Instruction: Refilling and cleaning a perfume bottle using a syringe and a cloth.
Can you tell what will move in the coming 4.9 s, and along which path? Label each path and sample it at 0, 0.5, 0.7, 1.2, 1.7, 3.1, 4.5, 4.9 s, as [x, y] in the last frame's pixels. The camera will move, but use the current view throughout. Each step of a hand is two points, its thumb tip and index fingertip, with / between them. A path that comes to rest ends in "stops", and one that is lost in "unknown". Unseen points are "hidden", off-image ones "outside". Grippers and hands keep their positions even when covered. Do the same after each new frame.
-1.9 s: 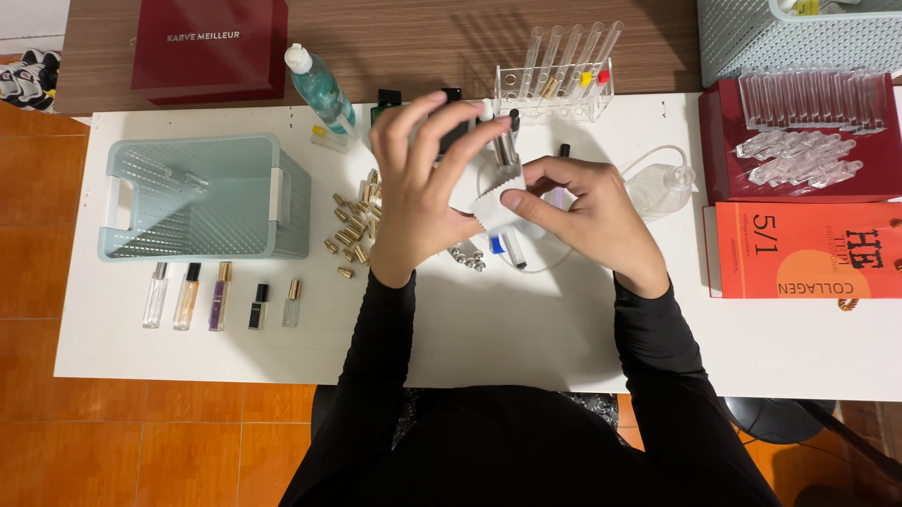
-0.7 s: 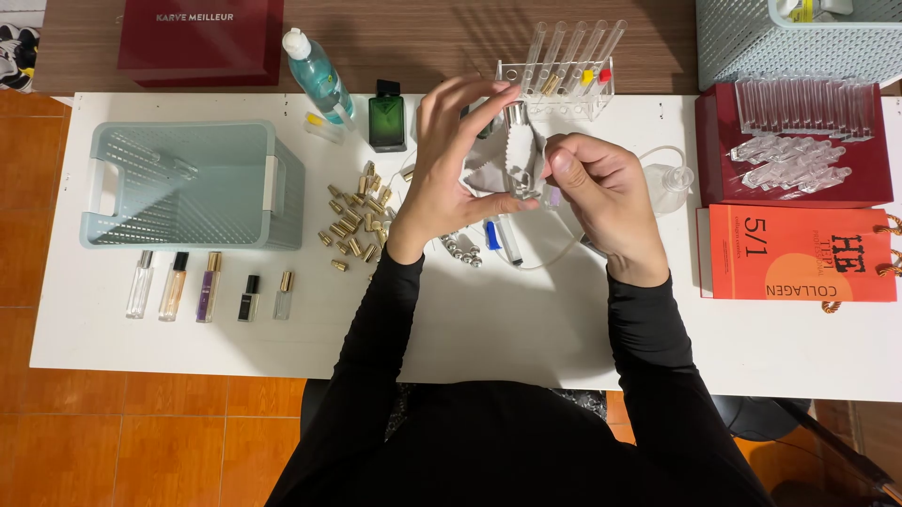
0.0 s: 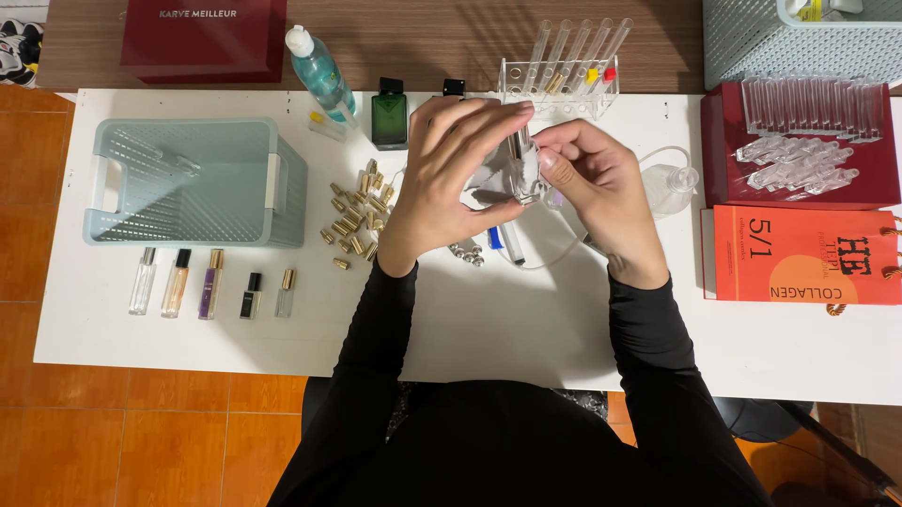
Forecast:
small white cloth with zigzag edges: [530, 169] [521, 187] [508, 190] [508, 191] [511, 196] stops
left hand: [523, 199]/[520, 115] [526, 205]/[528, 123] [510, 190]/[511, 111] [519, 196]/[518, 122] [517, 209]/[525, 128] [515, 216]/[529, 134] [524, 209]/[531, 134] [511, 195]/[522, 130]
right hand: [546, 159]/[538, 147] [530, 182]/[522, 172] [520, 190]/[517, 176] [510, 186]/[516, 183] [514, 190]/[520, 192] [519, 190]/[536, 200] [514, 192]/[536, 195] [515, 195]/[522, 185]

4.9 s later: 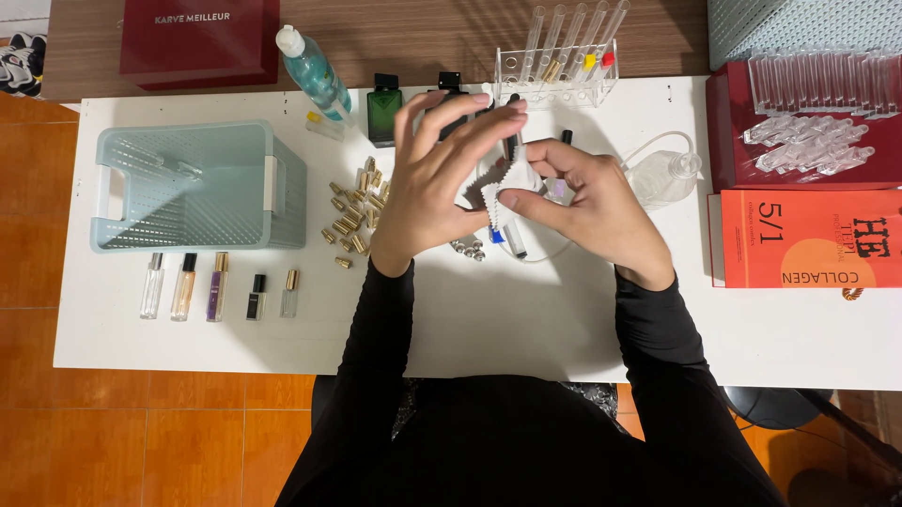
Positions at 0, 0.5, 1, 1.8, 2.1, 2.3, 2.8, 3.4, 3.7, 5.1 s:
clear glass perfume bottle with silver cap: [510, 163] [512, 162] [512, 160] [518, 162] [513, 163] [511, 163] [513, 164] [511, 157] [507, 153] [502, 139]
small white cloth with zigzag edges: [513, 190] [508, 190] [522, 191] [518, 191] [524, 191] [518, 180] [517, 194] [516, 200] [525, 178] [513, 155]
left hand: [509, 189]/[515, 121] [517, 201]/[515, 122] [516, 194]/[515, 116] [528, 199]/[523, 117] [518, 202]/[516, 121] [519, 211]/[513, 124] [517, 215]/[512, 121] [505, 185]/[508, 113] [513, 195]/[504, 108] [507, 187]/[497, 96]
right hand: [511, 189]/[518, 178] [514, 185]/[522, 184] [516, 182]/[534, 190] [518, 182]/[537, 189] [524, 185]/[524, 180] [520, 186]/[522, 151] [521, 187]/[518, 178] [514, 190]/[515, 184] [531, 167]/[535, 174] [548, 152]/[528, 122]

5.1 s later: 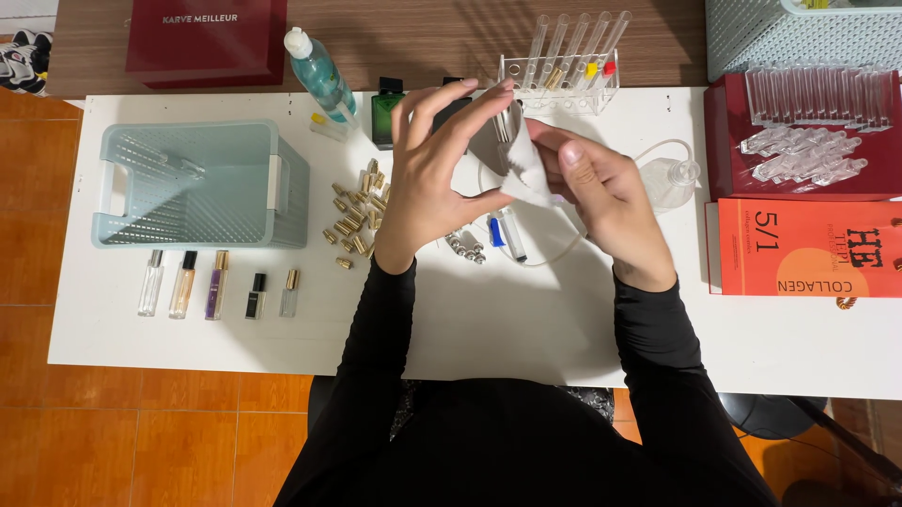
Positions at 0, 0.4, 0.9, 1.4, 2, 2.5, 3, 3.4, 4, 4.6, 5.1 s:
clear glass perfume bottle with silver cap: [509, 145] [523, 160] [519, 161] [517, 155] [522, 168] [518, 163] [520, 170] [509, 172] stops
small white cloth with zigzag edges: [519, 161] [521, 174] [539, 171] [525, 181] [524, 190] [520, 191] [520, 194] [527, 203] [526, 197] [528, 191] [522, 190]
left hand: [511, 192]/[505, 103] [522, 189]/[530, 117] [520, 196]/[523, 115] [513, 198]/[514, 111] [532, 201]/[519, 128] [527, 194]/[512, 120] [519, 202]/[514, 128] [518, 222]/[505, 130] [513, 203]/[505, 127] [511, 209]/[507, 128] [526, 207]/[512, 126]
right hand: [553, 158]/[534, 129] [526, 178]/[519, 151] [531, 166]/[539, 186] [527, 173]/[537, 196] [516, 198]/[519, 179] [512, 202]/[511, 180] [511, 210]/[519, 196] [524, 190]/[535, 209] [517, 189]/[521, 197] [524, 189]/[526, 204] [516, 182]/[527, 202]

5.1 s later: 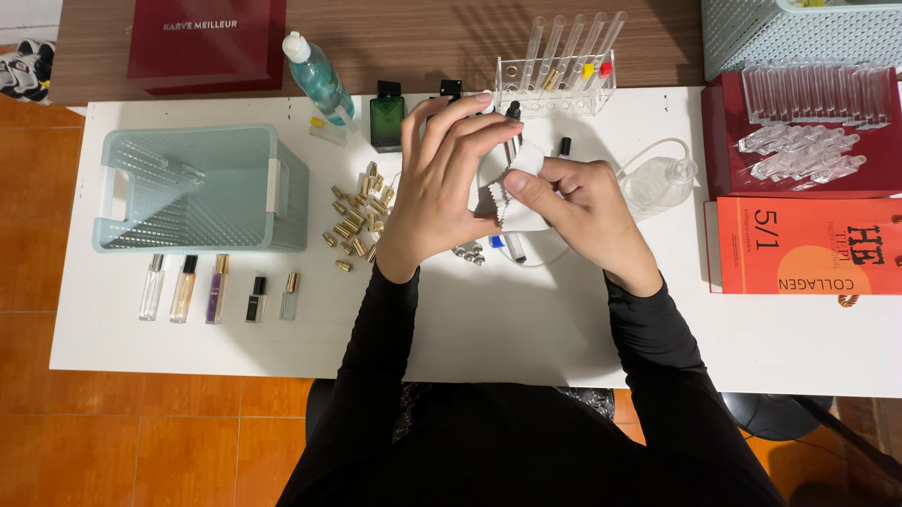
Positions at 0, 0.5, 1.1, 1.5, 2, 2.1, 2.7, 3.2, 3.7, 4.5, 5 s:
clear glass perfume bottle with silver cap: [510, 176] [513, 157] [522, 177] [521, 173] [521, 165] [514, 163] [534, 191] [551, 180] [543, 190] [542, 192] [533, 180]
small white cloth with zigzag edges: [521, 192] [518, 176] [530, 186] [522, 187] [540, 192] [543, 185] [541, 184] [553, 179] [559, 180] [547, 183] [540, 166]
left hand: [525, 208]/[510, 128] [526, 197]/[503, 103] [531, 220]/[525, 127] [520, 204]/[526, 125] [529, 212]/[516, 118] [529, 211]/[509, 110] [538, 232]/[535, 145] [535, 222]/[534, 126] [538, 236]/[540, 143] [535, 233]/[537, 154] [530, 218]/[528, 135]
right hand: [515, 183]/[526, 204] [516, 198]/[509, 173] [531, 175]/[532, 198] [511, 197]/[518, 194] [536, 170]/[549, 203] [537, 176]/[536, 192] [539, 168]/[525, 171] [543, 179]/[532, 163] [560, 172]/[545, 170] [537, 180]/[523, 169] [589, 135]/[565, 176]

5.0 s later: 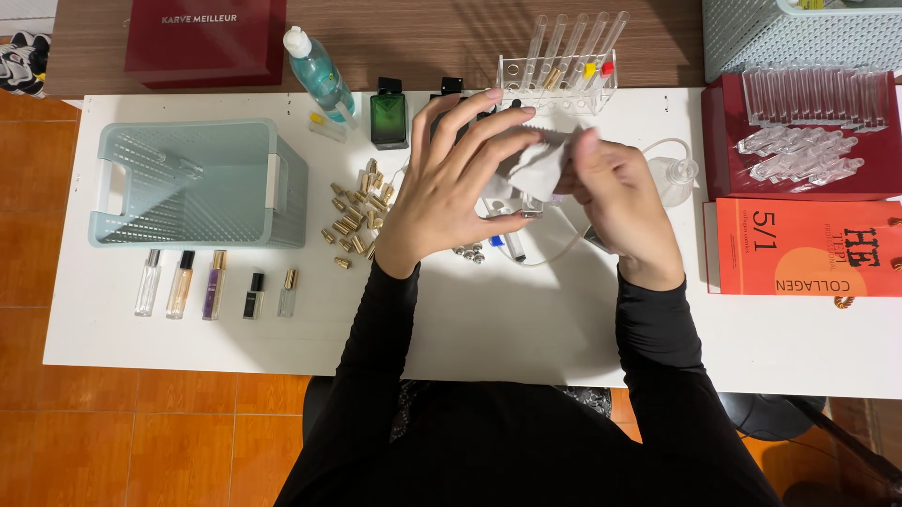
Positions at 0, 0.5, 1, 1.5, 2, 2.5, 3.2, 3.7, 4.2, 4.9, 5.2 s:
clear glass perfume bottle with silver cap: [533, 180] [529, 179] [533, 185] [536, 192] [537, 188] [540, 192] [528, 180] [528, 178] [535, 189] [522, 165] [525, 183]
small white cloth with zigzag edges: [540, 166] [527, 169] [539, 175] [535, 194] [540, 185] [539, 183] [527, 180] [526, 169] [534, 186] [527, 167] [529, 184]
left hand: [529, 218]/[529, 135] [523, 215]/[506, 151] [528, 223]/[525, 149] [539, 226]/[549, 143] [551, 238]/[539, 129] [540, 233]/[537, 148] [531, 217]/[539, 134] [536, 213]/[523, 136] [547, 227]/[536, 153] [525, 201]/[510, 121] [534, 209]/[532, 141]
right hand: [589, 135]/[564, 176] [548, 170]/[531, 142] [549, 163]/[553, 190] [537, 179]/[527, 158] [545, 177]/[534, 150] [555, 160]/[544, 177] [527, 172]/[533, 178] [540, 154]/[544, 151] [535, 176]/[526, 170] [562, 148]/[537, 130] [530, 176]/[519, 163]

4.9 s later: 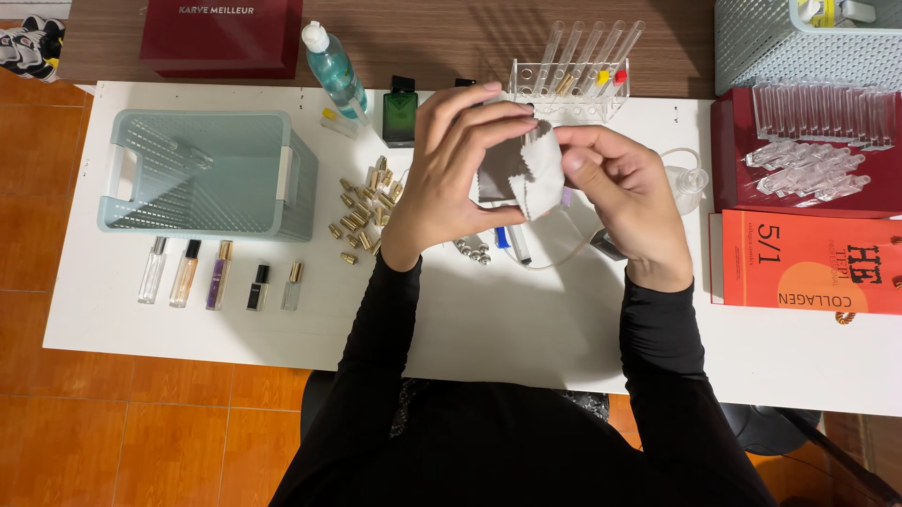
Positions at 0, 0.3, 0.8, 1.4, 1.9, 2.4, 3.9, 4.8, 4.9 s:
clear glass perfume bottle with silver cap: [534, 169] [537, 187] [545, 185] [538, 176] [543, 179] [518, 159] [534, 187] stops
small white cloth with zigzag edges: [538, 172] [540, 189] [562, 171] [545, 174] [544, 171] [514, 179] [533, 196] stops
left hand: [535, 205]/[525, 126] [544, 213]/[545, 146] [551, 224]/[542, 143] [542, 219]/[537, 129] [549, 218]/[541, 134] [535, 194]/[512, 125] [554, 217]/[533, 141] [545, 216]/[531, 147] [550, 224]/[535, 150]
right hand: [575, 154]/[549, 136] [541, 181]/[530, 167] [560, 161]/[554, 173] [578, 157]/[554, 131] [556, 152]/[543, 167] [522, 188]/[520, 173] [544, 183]/[541, 199] [527, 204]/[527, 192] [538, 192]/[535, 197]

